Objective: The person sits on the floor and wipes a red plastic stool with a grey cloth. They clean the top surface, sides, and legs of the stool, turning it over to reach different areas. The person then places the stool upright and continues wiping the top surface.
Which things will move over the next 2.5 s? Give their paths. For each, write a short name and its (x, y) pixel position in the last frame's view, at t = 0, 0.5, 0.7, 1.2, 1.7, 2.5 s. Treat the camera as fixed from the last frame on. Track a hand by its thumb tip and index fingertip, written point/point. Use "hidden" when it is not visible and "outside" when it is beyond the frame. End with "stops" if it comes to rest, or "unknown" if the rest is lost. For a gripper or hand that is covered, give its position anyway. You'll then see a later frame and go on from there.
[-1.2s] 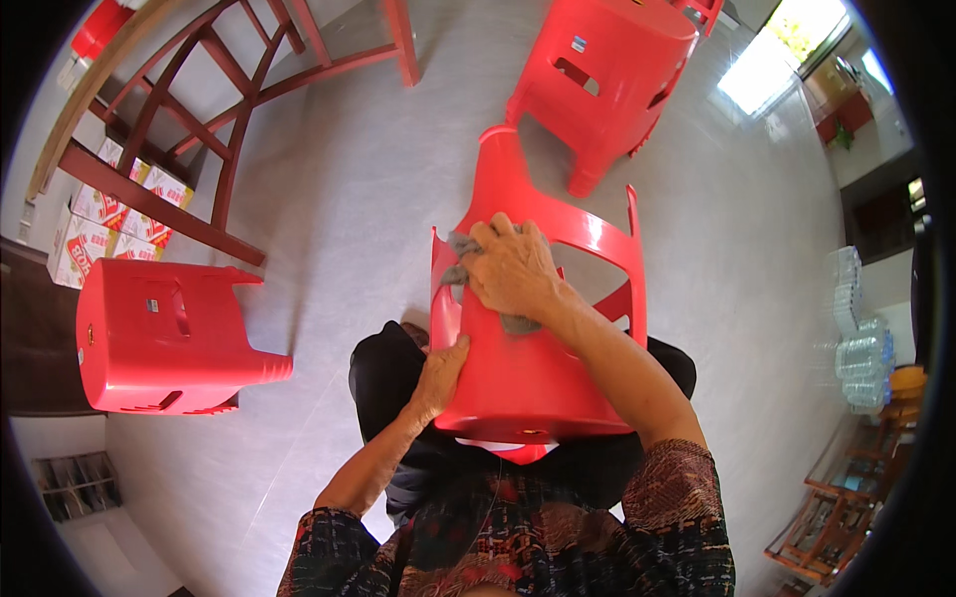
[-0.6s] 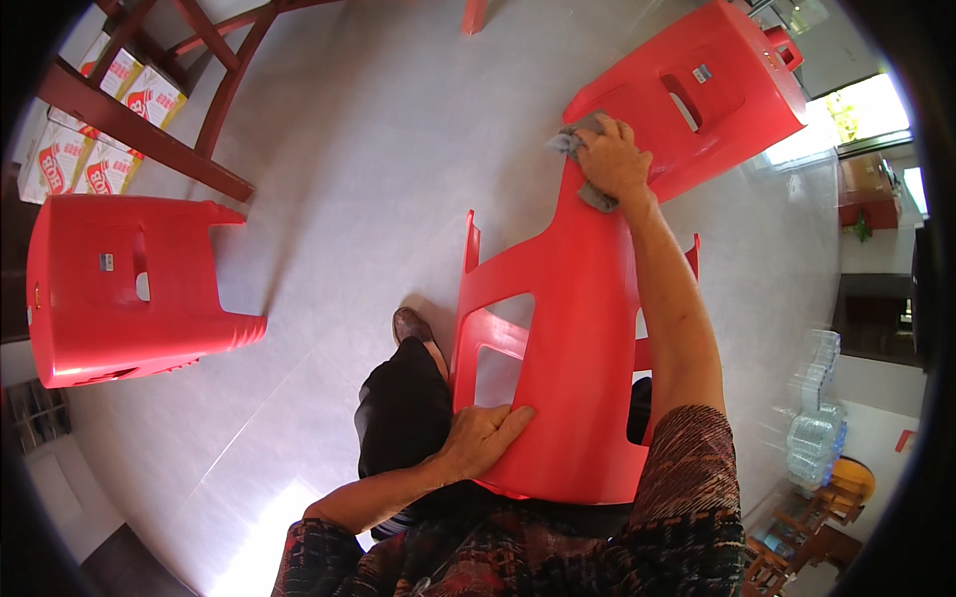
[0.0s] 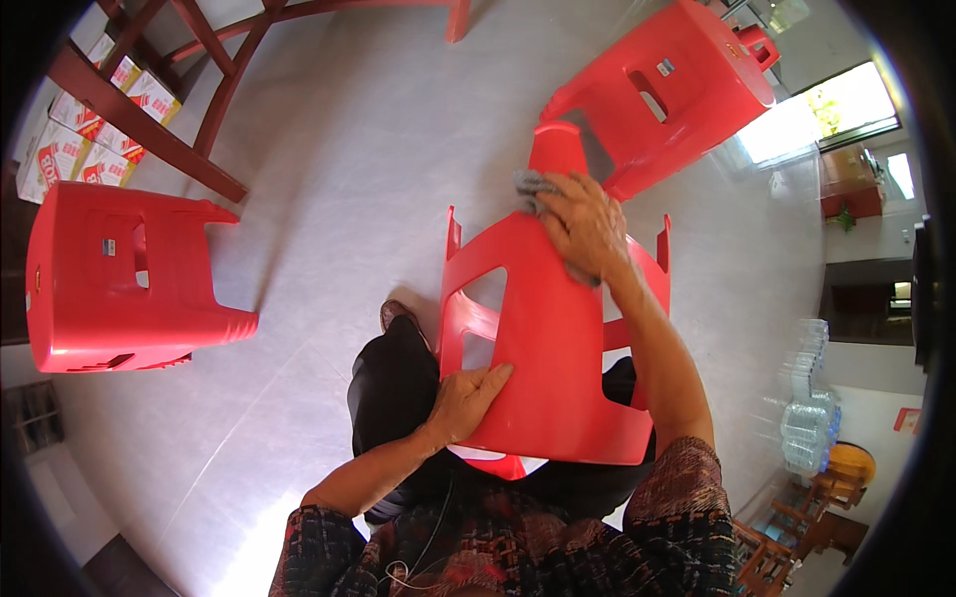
red plastic stool: (553, 321) (548, 325) (555, 332) (560, 328) (563, 344) (572, 286)
grey cloth: (553, 216) (521, 438) (624, 387) (643, 397) (663, 356) (656, 309)
left hand: (504, 365)/(505, 386) (460, 342)/(498, 361) (486, 349)/(507, 363) (436, 309)/(465, 302) (475, 214)/(488, 227) (520, 184)/(495, 178)
right hand: (551, 216)/(546, 200) (529, 464)/(531, 439) (617, 420)/(635, 397) (642, 381)/(630, 368) (670, 339)/(654, 342) (666, 307)/(665, 293)

